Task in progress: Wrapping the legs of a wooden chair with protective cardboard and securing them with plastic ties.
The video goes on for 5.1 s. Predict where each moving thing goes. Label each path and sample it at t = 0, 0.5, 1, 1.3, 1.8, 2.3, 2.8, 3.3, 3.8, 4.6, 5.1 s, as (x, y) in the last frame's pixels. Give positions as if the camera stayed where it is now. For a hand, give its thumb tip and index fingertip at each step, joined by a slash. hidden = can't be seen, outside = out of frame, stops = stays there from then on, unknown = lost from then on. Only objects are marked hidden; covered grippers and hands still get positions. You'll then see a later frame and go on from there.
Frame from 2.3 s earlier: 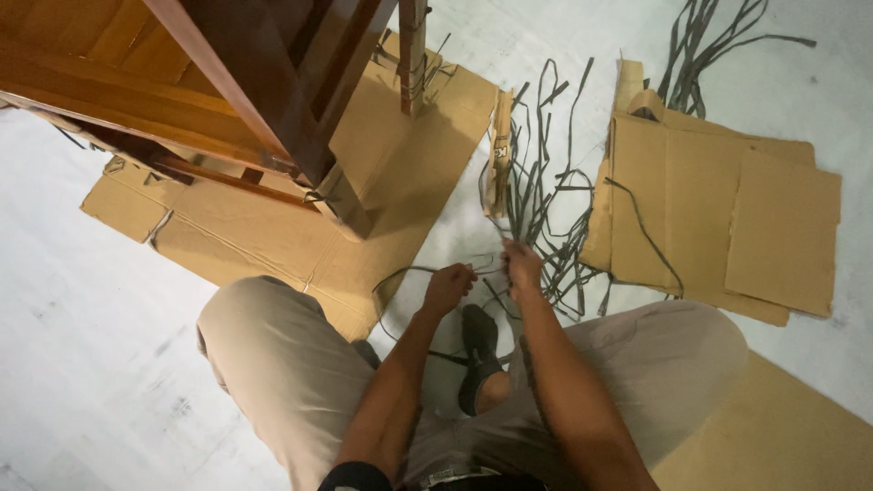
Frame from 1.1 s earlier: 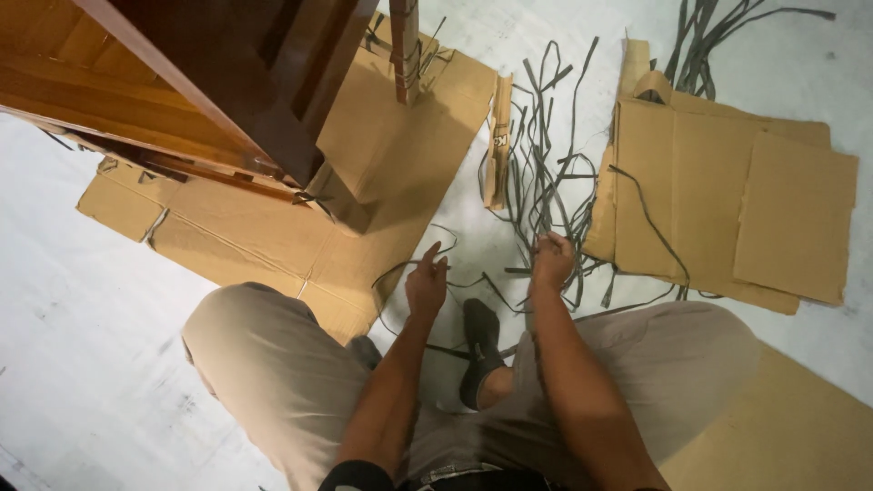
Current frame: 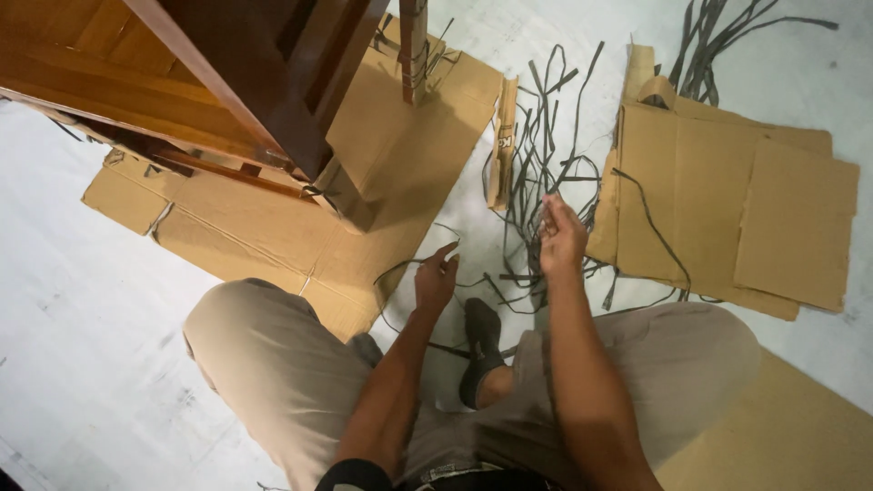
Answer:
short dark plastic tie: (551, 202) (484, 236) (444, 253) (432, 251) (408, 193) (386, 190) (383, 195) (382, 206) (378, 216) (382, 225) (373, 222)
left hand: (456, 258)/(456, 246) (480, 242)/(481, 235) (451, 245)/(450, 244) (423, 245)/(426, 244) (332, 219)/(321, 199) (344, 199)/(349, 191) (344, 217)/(354, 214) (361, 211)/(363, 214) (364, 218)/(368, 223) (386, 218)/(388, 222) (389, 232)/(387, 228)
right hand: (559, 201)/(555, 200) (490, 246)/(497, 239) (449, 262)/(448, 248) (439, 250)/(440, 253) (429, 191)/(430, 201) (390, 188)/(393, 199) (405, 190)/(403, 194) (398, 204)/(394, 207) (390, 216)/(393, 213) (387, 240)/(388, 240) (371, 225)/(380, 217)

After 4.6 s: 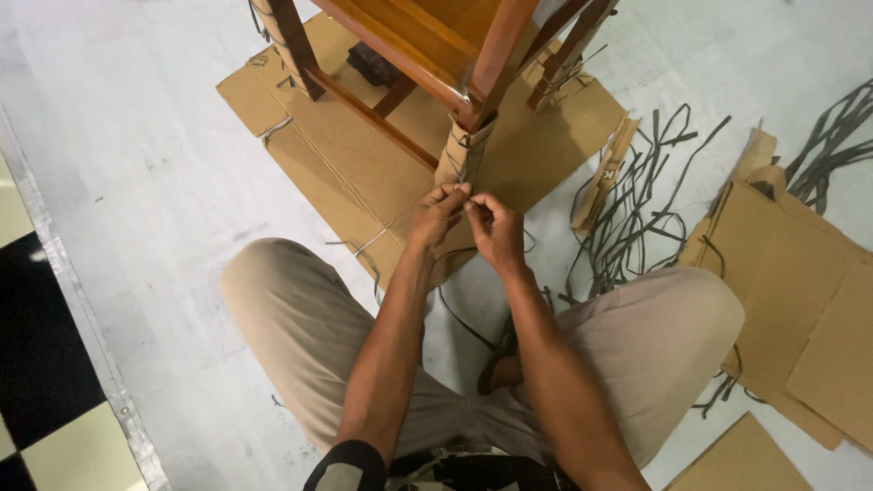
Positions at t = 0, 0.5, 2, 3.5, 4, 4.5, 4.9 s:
short dark plastic tie: (464, 192) (459, 185) (453, 176) (457, 164) (458, 165) stops
left hand: (469, 188)/(466, 193) (469, 200)/(467, 196) (434, 172)/(451, 182) (428, 179)/(431, 172) (431, 180)/(434, 179) (447, 197)/(450, 192) (431, 186)/(441, 176)
right hand: (467, 206)/(467, 207) (458, 186)/(468, 183) (461, 182)/(463, 177) (476, 168)/(481, 168) (489, 161)/(497, 163) (495, 162)/(501, 160) (482, 179)/(481, 170)

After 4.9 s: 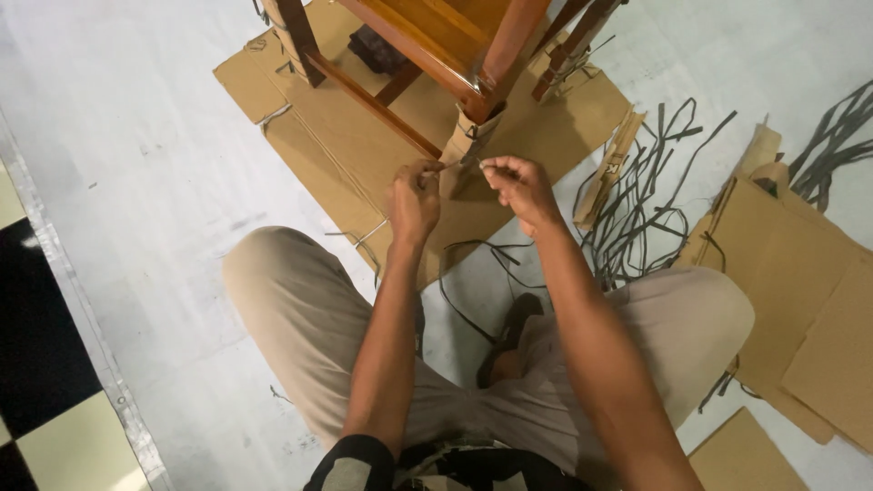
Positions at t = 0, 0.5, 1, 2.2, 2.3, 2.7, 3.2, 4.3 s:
left hand: (433, 179)/(443, 170) (451, 186)/(459, 179) (435, 158)/(458, 165) (464, 165)/(470, 172) (464, 166)/(470, 171) (461, 163)/(467, 174) (466, 169)/(471, 172) (458, 165)/(461, 164)
right hand: (486, 173)/(484, 164) (472, 172)/(463, 165) (475, 168)/(470, 164) (476, 183)/(472, 173) (476, 183)/(472, 174) (476, 172)/(483, 169) (477, 174)/(472, 164) (469, 175)/(466, 166)

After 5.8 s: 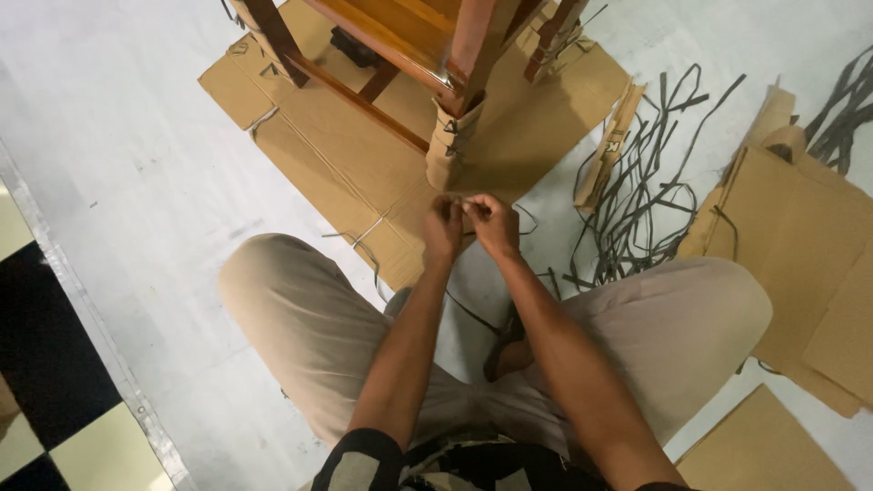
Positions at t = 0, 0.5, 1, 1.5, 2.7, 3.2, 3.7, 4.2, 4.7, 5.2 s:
long dark plastic tie: hidden hidden (574, 228) (492, 210) (497, 168) (499, 200) (495, 205) (490, 197) (489, 146) (468, 133)
left hand: (456, 202)/(456, 201) (477, 237)/(477, 236) (488, 243)/(486, 243) (495, 208)/(496, 218) (501, 175)/(510, 169) (500, 177)/(506, 175) (489, 185)/(484, 190) (492, 186)/(487, 193) (403, 136)/(398, 124) (415, 151)/(418, 145)
right hand: (465, 207)/(470, 204) (523, 228)/(524, 225) (550, 245)/(551, 248) (498, 236)/(489, 227) (534, 200)/(530, 204) (504, 217)/(507, 220) (511, 233)/(515, 234) (499, 203)/(498, 210) (495, 151)/(492, 142) (480, 145)/(479, 135)

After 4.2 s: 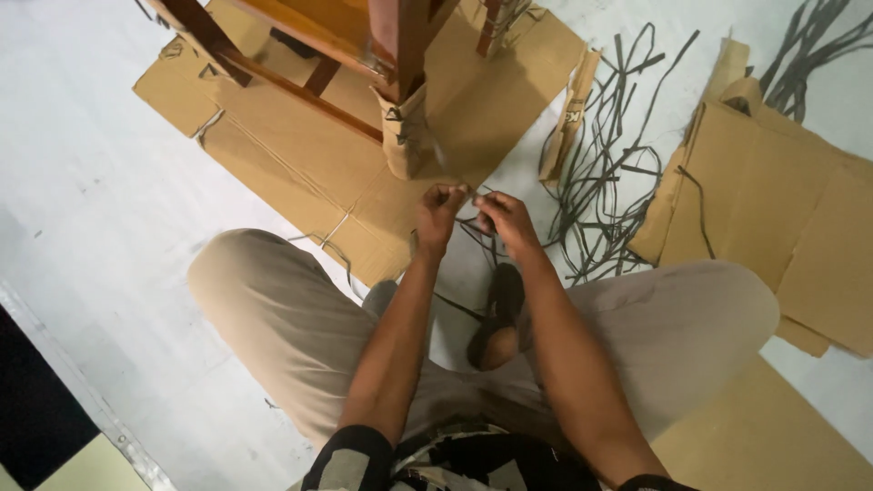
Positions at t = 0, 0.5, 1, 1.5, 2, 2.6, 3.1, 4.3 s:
long dark plastic tie: (467, 194) (460, 142) (438, 130) (432, 160) (406, 194) (411, 199) (389, 165) (401, 166)
left hand: (467, 182)/(463, 190) (371, 142)/(363, 130) (386, 154)/(388, 147) (379, 176)/(390, 178) (382, 179)/(390, 181) (376, 176)/(380, 177) (380, 172)/(379, 173) (390, 181)/(388, 182)
right hand: (476, 199)/(476, 205) (467, 146)/(464, 136) (452, 141)/(450, 131) (447, 176)/(443, 172) (421, 224)/(414, 213) (369, 182)/(366, 164) (357, 147)/(366, 149) (418, 132)/(416, 132)

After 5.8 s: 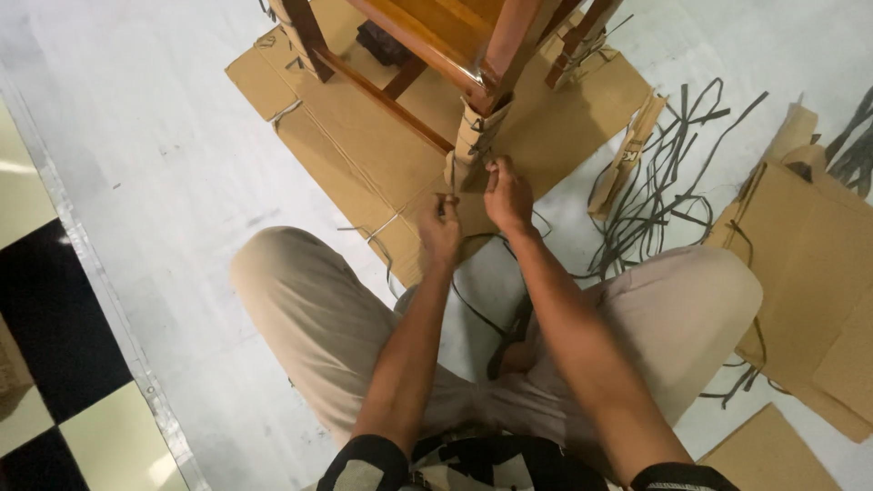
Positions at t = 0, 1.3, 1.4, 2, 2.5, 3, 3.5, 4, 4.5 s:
long dark plastic tie: (454, 175) (470, 192) (473, 193) (471, 191) (470, 195) (462, 186) stops
left hand: (448, 198)/(452, 202) (470, 188)/(471, 196) (474, 191)/(474, 200) (472, 197)/(473, 199) (476, 209)/(481, 212) (455, 192)/(456, 191) (435, 165)/(443, 178) (464, 181)/(469, 181) (464, 195)/(462, 186)
right hand: (495, 171)/(489, 169) (485, 219)/(483, 220) (477, 224)/(480, 230) (483, 209)/(479, 195) (471, 190)/(472, 188) (476, 192)/(466, 188) (473, 188)/(470, 192) (473, 184)/(478, 180) (471, 193)/(466, 187)

